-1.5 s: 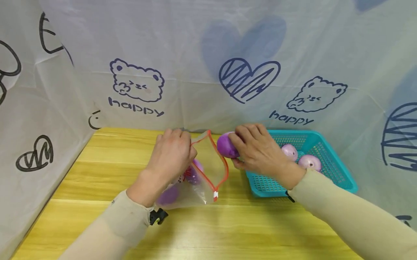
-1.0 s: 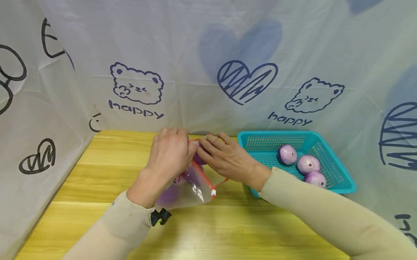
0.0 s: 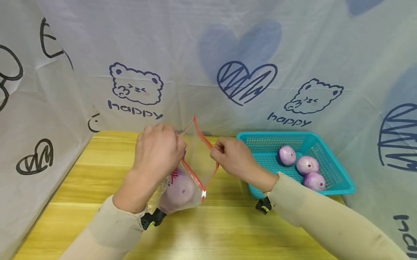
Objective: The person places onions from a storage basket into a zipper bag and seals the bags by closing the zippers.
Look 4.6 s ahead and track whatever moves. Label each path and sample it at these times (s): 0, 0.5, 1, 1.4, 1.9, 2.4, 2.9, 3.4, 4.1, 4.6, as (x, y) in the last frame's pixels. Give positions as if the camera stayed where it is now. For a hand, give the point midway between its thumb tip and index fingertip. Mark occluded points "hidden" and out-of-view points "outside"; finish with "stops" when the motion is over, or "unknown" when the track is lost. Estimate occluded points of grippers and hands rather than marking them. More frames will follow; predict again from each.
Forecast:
light purple onion: (286, 155) (286, 155) (286, 155) (286, 155) (285, 155) (277, 155) (269, 145) (256, 132) (211, 140) (208, 153)
left hand: (175, 141) (178, 139) (179, 141) (181, 142) (182, 144) (183, 145) (182, 143) (182, 143) stops
right hand: (216, 153) (225, 152) (263, 140) (281, 149) (283, 149) (275, 154) (268, 146) (257, 134) (217, 141) (212, 150)

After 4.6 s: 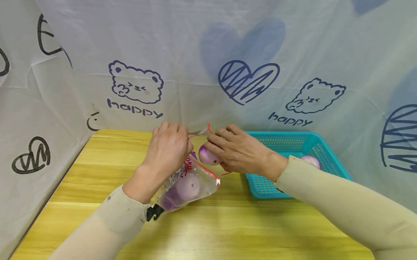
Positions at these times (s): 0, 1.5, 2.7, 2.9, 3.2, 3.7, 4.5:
light purple onion: (209, 154) (206, 172) stops
left hand: (183, 140) (183, 143) (184, 145) (185, 146) (185, 146) (187, 147) (187, 149)
right hand: (213, 151) (238, 148) (299, 145) (305, 147) (306, 152) (304, 158) (302, 155)

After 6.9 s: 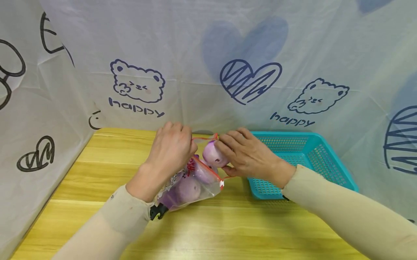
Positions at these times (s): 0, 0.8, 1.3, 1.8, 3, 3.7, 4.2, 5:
light purple onion: (214, 154) (203, 151) stops
light purple onion: (316, 183) (316, 183) (316, 183) (316, 183) (309, 171) (310, 171) (303, 164) (284, 151)
right hand: (218, 153) (219, 150) (260, 150) (291, 164) (302, 168) (307, 170) (301, 164) (282, 153)

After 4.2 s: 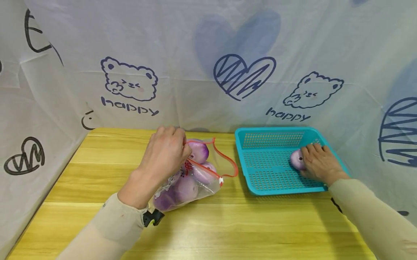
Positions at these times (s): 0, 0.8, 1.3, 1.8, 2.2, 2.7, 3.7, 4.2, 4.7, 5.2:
clear zipper bag with red seal: (192, 177) (191, 177) (191, 177) (190, 179) (185, 177) (184, 173) (197, 170) (194, 171) (192, 183) (192, 183)
light purple onion: (299, 160) (279, 147) (247, 140) (209, 158) (209, 170) (209, 170) (209, 170) (209, 170) hidden hidden
left hand: (183, 145) (183, 145) (181, 143) (183, 142) (176, 139) (168, 139) (163, 127) (165, 131) (148, 157) (150, 158)
right hand: (297, 159) (277, 149) (248, 142) (210, 161) (210, 159) (225, 164) (211, 134) (232, 172) (241, 166) (238, 162)

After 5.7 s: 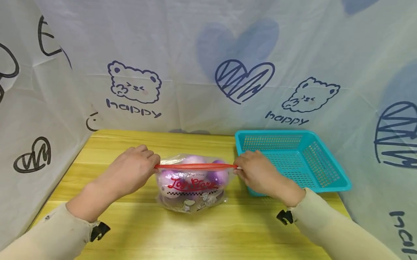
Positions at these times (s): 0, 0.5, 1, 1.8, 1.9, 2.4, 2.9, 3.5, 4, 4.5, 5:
clear zipper bag with red seal: (193, 184) (194, 185) (193, 183) (193, 182) (193, 182) (192, 179) (192, 178) (191, 180) (189, 179) (189, 179) (188, 175)
left hand: (157, 167) (157, 166) (151, 155) (150, 156) (150, 156) (150, 150) (149, 150) (149, 157) (228, 183) (236, 172) (236, 171)
right hand: (233, 168) (234, 167) (240, 159) (239, 163) (240, 163) (241, 160) (236, 160) (236, 166) (236, 169) stops

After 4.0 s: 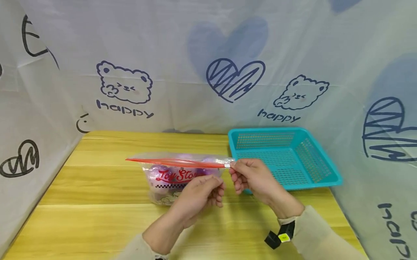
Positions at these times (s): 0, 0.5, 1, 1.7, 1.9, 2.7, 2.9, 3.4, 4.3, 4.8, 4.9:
clear zipper bag with red seal: (181, 178) (181, 178) (181, 174) (179, 173) (179, 172) (184, 171) (184, 171) (187, 170) (192, 170) stops
left hand: (220, 182) (228, 171) (228, 170) (218, 160) (217, 159) (212, 157) (211, 157) (206, 155) (196, 152) (186, 149) (183, 149)
right hand: (229, 167) (228, 171) (229, 169) (226, 159) (225, 158) (229, 158) (229, 158) (231, 157) (234, 155) stops

